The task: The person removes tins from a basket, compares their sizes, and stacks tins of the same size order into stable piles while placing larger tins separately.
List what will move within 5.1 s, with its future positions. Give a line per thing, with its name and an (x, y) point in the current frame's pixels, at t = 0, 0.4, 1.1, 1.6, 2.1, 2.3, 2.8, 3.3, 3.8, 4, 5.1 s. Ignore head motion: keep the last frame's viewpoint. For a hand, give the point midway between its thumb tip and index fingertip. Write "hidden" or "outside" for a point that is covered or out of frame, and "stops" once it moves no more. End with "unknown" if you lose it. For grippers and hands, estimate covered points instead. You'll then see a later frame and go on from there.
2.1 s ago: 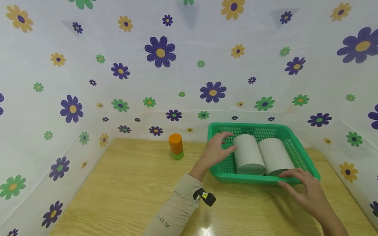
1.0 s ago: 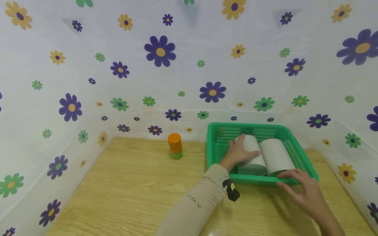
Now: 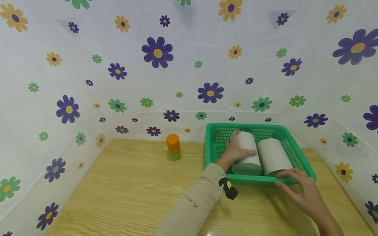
white cylindrical tin: (246, 153) (241, 149) (235, 140) (219, 135) (193, 135) (183, 135) (159, 136) (141, 139) (136, 142) (139, 145) (147, 147)
left hand: (246, 140) (242, 135) (234, 128) (217, 124) (189, 124) (177, 125) (149, 127) (127, 129) (130, 132) (135, 135) (147, 141)

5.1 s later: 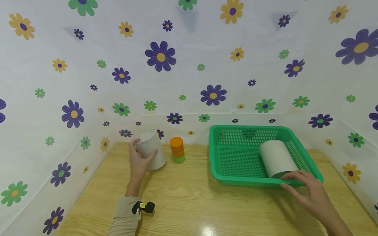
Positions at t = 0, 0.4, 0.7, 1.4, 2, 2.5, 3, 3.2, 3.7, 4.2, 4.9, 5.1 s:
left hand: (150, 144) (153, 145) (153, 145) (150, 143) (156, 141) (181, 144) (213, 146) (223, 146) (243, 149) (260, 147) (271, 146) (272, 145)

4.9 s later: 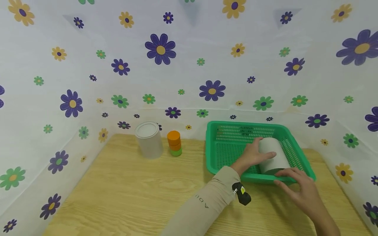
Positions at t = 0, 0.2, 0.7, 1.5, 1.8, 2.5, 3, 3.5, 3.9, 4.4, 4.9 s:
white cylindrical tin: (273, 156) (273, 156) (273, 156) (272, 156) (268, 152) (264, 139) (253, 132) (228, 131) (202, 138) (173, 154) (153, 166)
left hand: (267, 144) (268, 143) (270, 145) (271, 145) (269, 141) (264, 127) (250, 120) (224, 119) (195, 128) (166, 144) (149, 157)

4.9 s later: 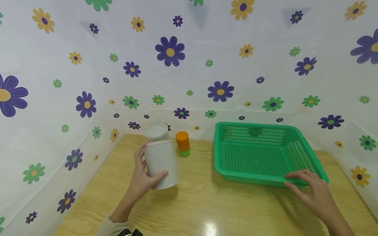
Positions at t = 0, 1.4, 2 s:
white cylindrical tin: (162, 165) (148, 161) (148, 161)
left hand: (159, 156) (148, 161) (148, 161)

